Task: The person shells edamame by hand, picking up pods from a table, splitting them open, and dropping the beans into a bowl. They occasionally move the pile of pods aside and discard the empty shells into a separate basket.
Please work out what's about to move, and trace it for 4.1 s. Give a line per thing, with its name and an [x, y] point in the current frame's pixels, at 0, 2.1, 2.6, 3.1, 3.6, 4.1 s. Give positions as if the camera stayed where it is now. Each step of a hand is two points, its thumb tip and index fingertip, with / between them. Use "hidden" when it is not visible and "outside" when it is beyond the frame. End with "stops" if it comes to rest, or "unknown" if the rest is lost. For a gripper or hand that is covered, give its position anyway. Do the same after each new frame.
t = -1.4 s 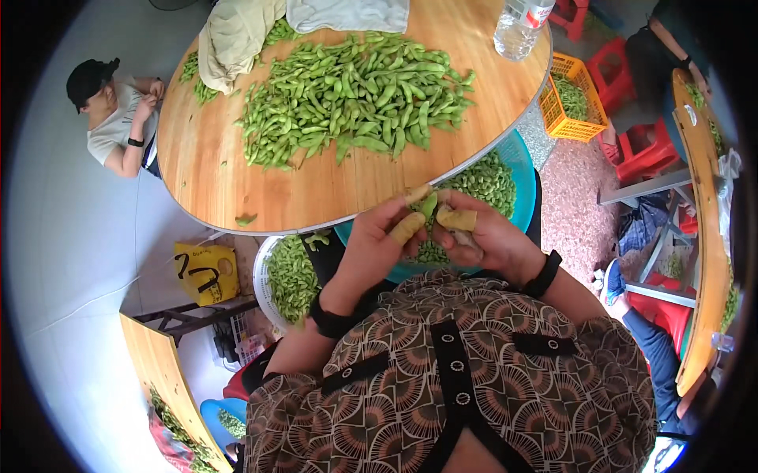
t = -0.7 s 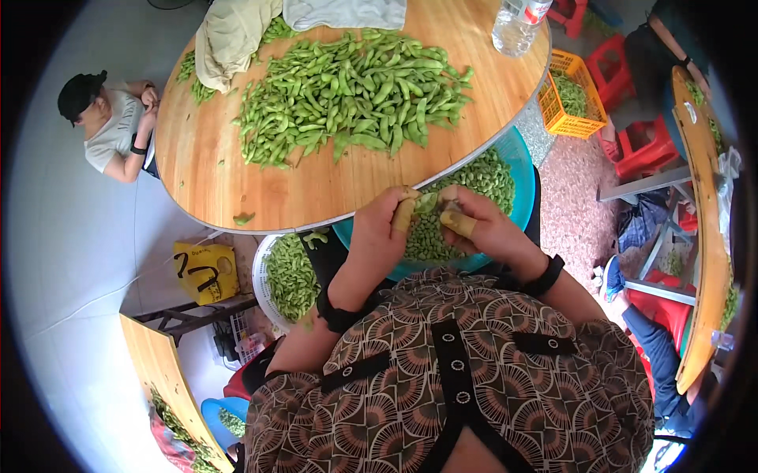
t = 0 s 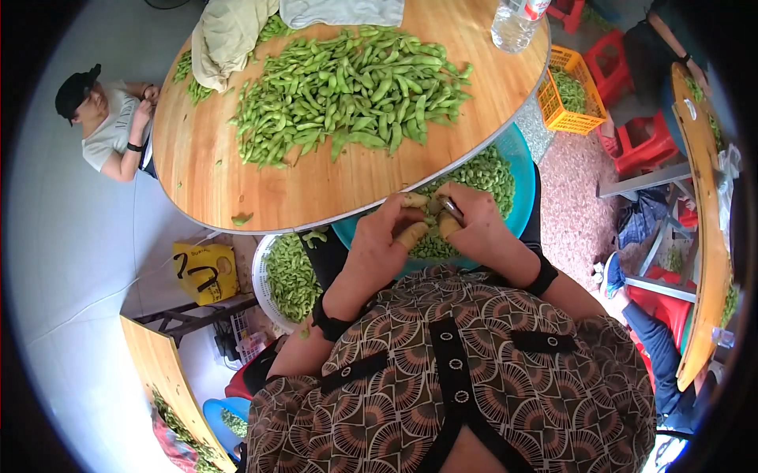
small metal shelling tool: [451, 208] [445, 222] [397, 193] [419, 195] [437, 219] [441, 207]
green edamame pod: hidden hidden [371, 179] [402, 195] [397, 189] [410, 200]
left hand: [422, 228]/[423, 209] [336, 154]/[329, 148] [359, 187]/[365, 171] [392, 201]/[404, 177] [403, 203]/[399, 176] [397, 203]/[407, 203]
right hand: [446, 221]/[439, 207] [439, 230]/[430, 212] [398, 204]/[383, 199] [413, 205]/[399, 192] [419, 192]/[408, 193] [432, 215]/[423, 200]

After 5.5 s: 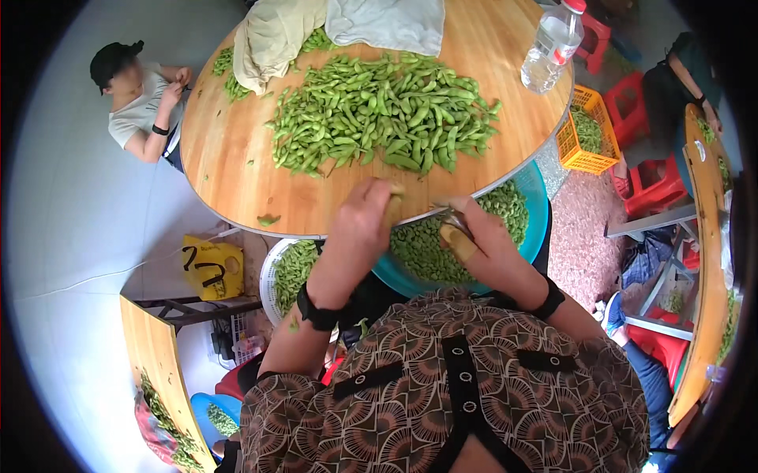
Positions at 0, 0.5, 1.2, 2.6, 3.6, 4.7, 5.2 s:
small metal shelling tool: [456, 221] [453, 234] [481, 277] hidden [475, 239] [476, 242] [454, 248]
green edamame pod: hidden [436, 228] [449, 263] hidden hidden hidden hidden
green edamame pod: hidden hidden hidden hidden [456, 229] [448, 242] [449, 250]
left hand: [391, 200]/[392, 189] [427, 230]/[431, 220] [438, 269]/[441, 259] [383, 142]/[378, 132] [446, 246]/[454, 213] [442, 246]/[444, 236] [445, 259]/[447, 248]
right hand: [445, 238]/[440, 211] [453, 247]/[445, 218] [463, 263]/[454, 263] [472, 294]/[469, 288] [470, 242]/[456, 229] [459, 249]/[464, 227] [452, 253]/[450, 238]

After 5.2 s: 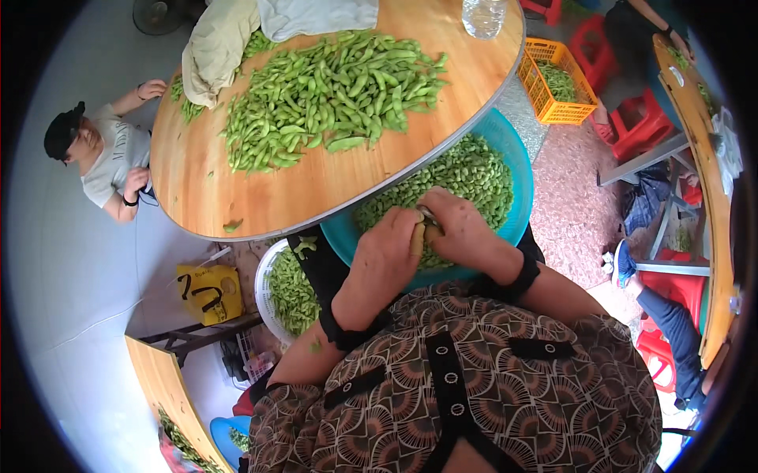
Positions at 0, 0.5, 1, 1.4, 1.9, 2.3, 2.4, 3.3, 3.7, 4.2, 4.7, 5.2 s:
small metal shelling tool: [429, 218] [443, 215] [443, 224] [438, 241] [431, 224] [429, 217] [428, 203] [452, 231] [437, 208] [448, 199] [442, 205] [446, 200]
green edamame pod: [423, 220] [406, 205] [418, 236] hidden hidden hidden hidden hidden hidden hidden hidden hidden
green edamame pod: [347, 143] [347, 143] [347, 143] [347, 143] [342, 145] [349, 162] [363, 167] [413, 209] [418, 201] [413, 198] [421, 213] [418, 214]
left hand: [419, 230]/[418, 217] [404, 219]/[401, 210] [410, 259]/[408, 250] [325, 181]/[341, 161] [321, 164]/[322, 147] [339, 176]/[336, 160] [357, 180]/[355, 162] [398, 219]/[415, 198] [410, 212]/[411, 197] [400, 208]/[398, 194] [415, 223]/[407, 204] [411, 220]/[400, 201]
right hand: [428, 224]/[421, 207] [424, 229]/[423, 209] [425, 251]/[419, 238] [430, 253]/[421, 238] [424, 232]/[414, 221] [423, 226]/[408, 212] [422, 217]/[404, 204] [435, 210]/[419, 202] [430, 211]/[419, 210] [429, 205]/[430, 186] [435, 221]/[420, 202] [436, 218]/[431, 201]

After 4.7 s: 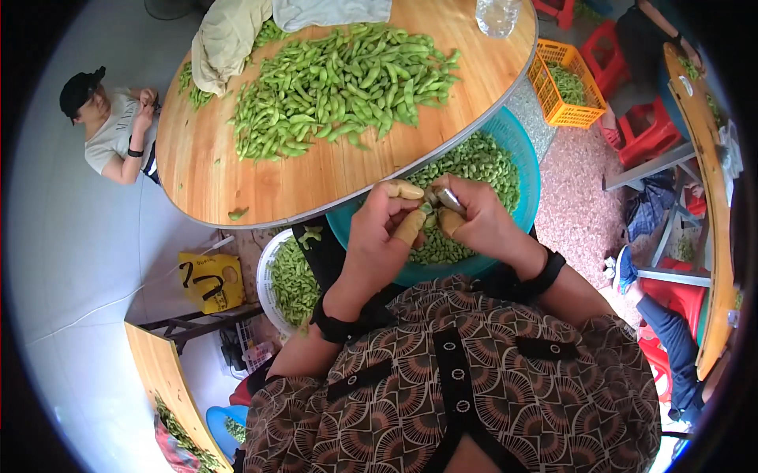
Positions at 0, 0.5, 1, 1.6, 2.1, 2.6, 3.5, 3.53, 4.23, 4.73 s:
small metal shelling tool: [449, 200] [453, 195] [441, 208] [453, 204] [438, 231] [432, 208] [439, 203] [439, 204] [442, 206] [449, 198]
green edamame pod: hidden hidden hidden hidden hidden [353, 154] [422, 203] [421, 205] [421, 198] [426, 204]
left hand: [421, 217]/[414, 198] [417, 214]/[407, 194] [424, 211]/[412, 192] [420, 221]/[409, 188] [327, 195]/[325, 183] [361, 169]/[363, 146] [411, 218]/[420, 178] [411, 219]/[422, 182] [408, 204]/[414, 195] [414, 212]/[414, 191]
right hand: [441, 215]/[428, 196] [442, 213]/[438, 196] [436, 218]/[429, 193] [436, 219]/[433, 211] [435, 239]/[431, 227] [427, 220]/[418, 210] [434, 209]/[416, 201] [434, 209]/[416, 202] [436, 210]/[424, 207] [436, 206]/[437, 204]

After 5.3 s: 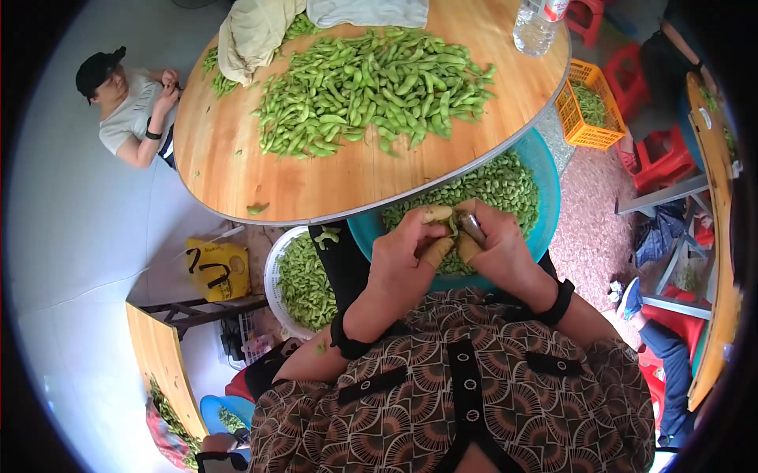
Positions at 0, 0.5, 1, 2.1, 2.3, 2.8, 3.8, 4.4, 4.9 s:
small metal shelling tool: [470, 226] [468, 231] [468, 211] [472, 242] [479, 242] [467, 218] [471, 211] [483, 251] [477, 251]
green edamame pod: hidden hidden hidden hidden hidden [412, 163] [446, 204] [447, 223] [442, 213]
left hand: [443, 243]/[443, 214] [386, 150]/[374, 142] [433, 210]/[436, 191] [393, 239]/[398, 230] [360, 205]/[369, 193] [409, 173]/[415, 152] [438, 221]/[444, 189] [433, 229]/[445, 208] [435, 223]/[438, 219]
right hand: [462, 238]/[458, 218] [467, 240]/[460, 225] [466, 222]/[450, 199] [463, 248]/[467, 246] [470, 252]/[471, 242] [460, 234]/[452, 217] [468, 223]/[447, 201] [466, 224]/[450, 223] [463, 228]/[450, 222]

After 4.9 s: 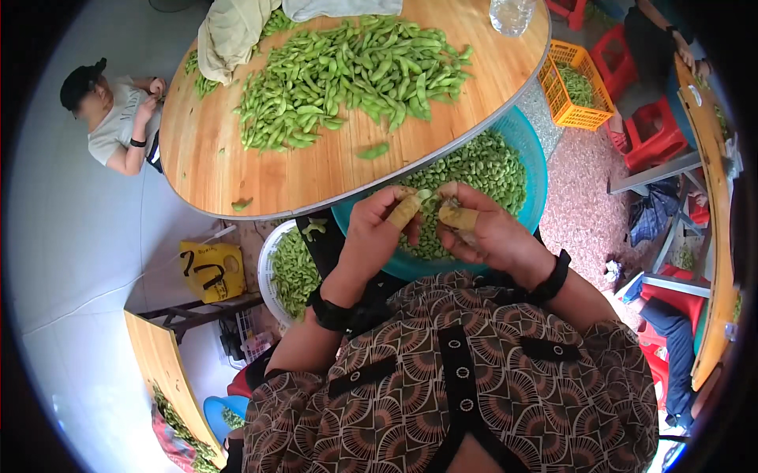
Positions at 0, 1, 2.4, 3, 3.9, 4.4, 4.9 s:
small metal shelling tool: [462, 233] [456, 187] [470, 225] [448, 193] [456, 201] [449, 201] [454, 183]
green edamame pod: [373, 151] [373, 151] [373, 151] [375, 154] [411, 170] [408, 162] [422, 175]
left hand: [417, 207]/[421, 202] [419, 206]/[412, 202] [396, 213]/[398, 206] [364, 155]/[367, 143] [393, 178]/[408, 160] [398, 171]/[401, 155] [411, 183]/[411, 171]
right hand: [445, 210]/[433, 205] [433, 206]/[433, 195] [464, 236]/[462, 230] [445, 207]/[437, 201] [438, 176]/[417, 170] [428, 170]/[414, 169] [436, 192]/[437, 168]

